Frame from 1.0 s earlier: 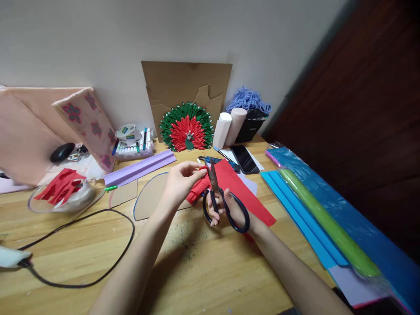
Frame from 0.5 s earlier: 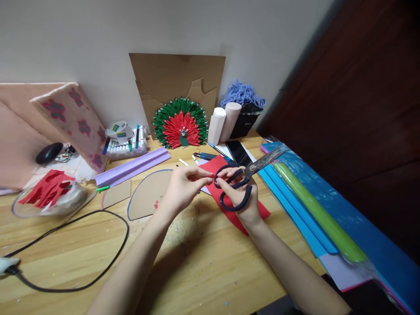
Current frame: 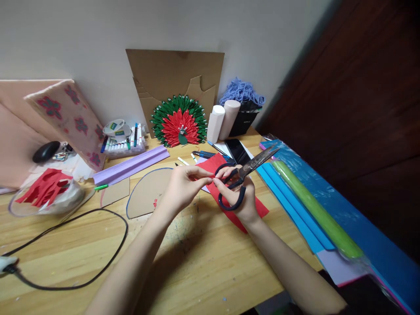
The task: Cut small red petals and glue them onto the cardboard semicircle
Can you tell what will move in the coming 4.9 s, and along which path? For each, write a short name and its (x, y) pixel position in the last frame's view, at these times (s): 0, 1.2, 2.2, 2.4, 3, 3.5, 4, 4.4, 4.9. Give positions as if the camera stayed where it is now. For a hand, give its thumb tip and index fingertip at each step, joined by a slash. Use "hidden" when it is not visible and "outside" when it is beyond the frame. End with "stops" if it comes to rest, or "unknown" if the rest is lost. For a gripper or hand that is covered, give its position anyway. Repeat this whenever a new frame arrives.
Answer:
black-handled scissors: (241, 174) (237, 169) (208, 189) (207, 189) (205, 189) (206, 188) (219, 174) stops
small red paper petal: (213, 178) (207, 189) (196, 167) (197, 168) (195, 167) (193, 165) (202, 180) (203, 182) (204, 184)
left hand: (213, 179)/(215, 179) (216, 200)/(206, 195) (200, 166)/(197, 168) (199, 167)/(197, 169) (197, 166)/(196, 171) (195, 165)/(194, 172) (204, 176)/(202, 179) (211, 188)/(206, 189) (211, 187)/(204, 197)
right hand: (215, 179)/(225, 178) (217, 173)/(225, 172) (214, 186)/(200, 205) (215, 187)/(202, 205) (206, 191)/(203, 201) (202, 195)/(206, 202) (209, 176)/(208, 184) (208, 181)/(212, 186) (208, 181)/(210, 185)

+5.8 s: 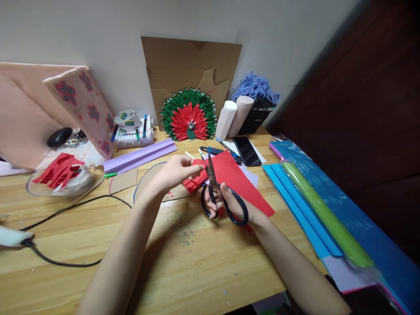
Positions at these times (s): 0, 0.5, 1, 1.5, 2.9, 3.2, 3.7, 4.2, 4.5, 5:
black-handled scissors: (215, 186) (212, 188) (212, 188) (211, 186) (210, 186) (210, 186) (210, 187) (211, 187) (210, 186) (224, 172)
small red paper petal: (199, 164) (197, 165) (196, 164) (195, 160) (197, 160) (196, 160) (198, 163) (200, 164) (199, 164) (210, 173)
left hand: (203, 168)/(196, 176) (200, 169)/(194, 175) (199, 169)/(194, 175) (200, 164)/(194, 172) (203, 162)/(198, 172) (200, 162)/(196, 171) (199, 166)/(196, 173) (203, 168)/(199, 174) (202, 165)/(198, 174) (212, 172)/(205, 178)
right hand: (222, 182)/(205, 201) (222, 188)/(209, 206) (220, 189)/(209, 204) (215, 189)/(210, 201) (208, 188)/(205, 200) (207, 189)/(205, 200) (217, 187)/(204, 202) (214, 186)/(205, 201) (210, 188)/(206, 199) (215, 173)/(212, 180)

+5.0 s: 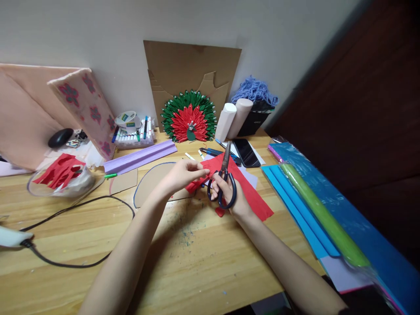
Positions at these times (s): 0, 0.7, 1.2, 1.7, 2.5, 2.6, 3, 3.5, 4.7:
black-handled scissors: (224, 173) (230, 170) (229, 169) (233, 169) (209, 182) (210, 182) (213, 180) (210, 181) (210, 183)
small red paper petal: (210, 174) (217, 179) (216, 171) (219, 175) (200, 158) (200, 162) (199, 155) (202, 158) (202, 158)
left hand: (212, 173)/(205, 179) (219, 180)/(214, 181) (220, 172)/(216, 172) (223, 176)/(217, 180) (204, 155)/(201, 160) (203, 156)/(203, 162) (206, 155)/(203, 164) (208, 157)/(205, 161) (203, 156)/(203, 159)
right hand: (215, 174)/(212, 181) (219, 172)/(221, 180) (220, 171)/(219, 175) (221, 171)/(220, 175) (226, 176)/(200, 200) (230, 176)/(200, 199) (224, 175)/(201, 193) (223, 183)/(204, 198) (214, 187)/(205, 197)

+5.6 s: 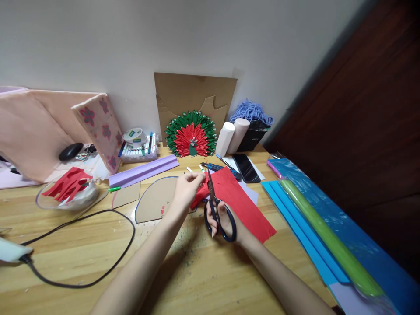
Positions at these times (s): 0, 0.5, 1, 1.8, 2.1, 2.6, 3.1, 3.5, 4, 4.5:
black-handled scissors: (213, 199) (212, 198) (220, 193) (233, 185) (235, 186) (214, 199) stops
small red paper petal: (205, 175) (205, 175) (203, 177) (219, 192) (219, 195) (203, 174) stops
left hand: (208, 175)/(205, 183) (208, 175)/(205, 182) (204, 175)/(203, 181) (222, 188)/(216, 195) (224, 190)/(215, 196) (211, 177)/(205, 185) (206, 176)/(203, 182) stops

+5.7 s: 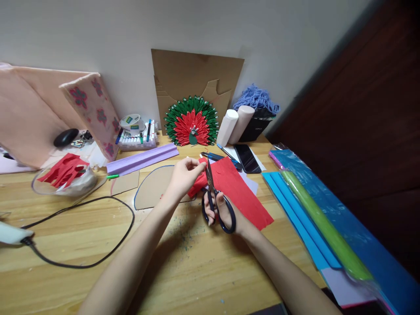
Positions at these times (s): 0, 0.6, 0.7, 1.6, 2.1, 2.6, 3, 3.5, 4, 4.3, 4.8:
black-handled scissors: (212, 188) (213, 188) (213, 188) (212, 189) (211, 189) (233, 172) (237, 173) (221, 181) (215, 186) stops
small red paper petal: (203, 162) (205, 164) (205, 164) (201, 163) (201, 163) (215, 174) (221, 174) (213, 166) (207, 165) (205, 164) (204, 163)
left hand: (208, 162)/(204, 169) (211, 165)/(206, 172) (210, 165)/(206, 171) (205, 163)/(203, 170) (201, 162)/(201, 168) (216, 167)/(216, 173) (226, 175)/(218, 174) (217, 166)/(213, 168) (211, 164)/(208, 167) (209, 162)/(207, 167) (204, 161)/(204, 166)
right hand: (222, 194)/(206, 205) (216, 190)/(206, 202) (214, 190)/(206, 202) (208, 193)/(205, 201) (206, 194)/(206, 202) (221, 174)/(219, 179) (226, 173)/(225, 182) (228, 175)/(211, 192) (226, 188)/(209, 202) (221, 190)/(208, 200) (214, 191)/(209, 202)

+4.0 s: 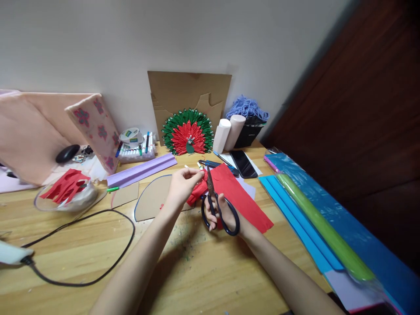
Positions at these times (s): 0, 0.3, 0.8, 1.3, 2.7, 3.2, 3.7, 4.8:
black-handled scissors: (212, 193) (211, 193) (210, 193) (215, 191) (230, 181) (232, 181) (232, 182) (228, 182)
small red paper petal: (203, 173) (202, 173) (200, 171) (202, 173) (214, 191) (214, 186) (215, 193) (179, 174)
left hand: (207, 172)/(205, 175) (205, 171)/(204, 175) (200, 170)/(201, 174) (203, 173)/(201, 174) (215, 195)/(215, 182) (212, 187)/(214, 177) (220, 188)/(213, 175) (179, 174)/(178, 167)
right hand: (222, 195)/(207, 209) (217, 196)/(206, 208) (210, 198)/(208, 209) (229, 192)/(209, 205) (217, 185)/(218, 191) (218, 183)/(220, 188) (217, 183)/(219, 188) (215, 184)/(219, 194)

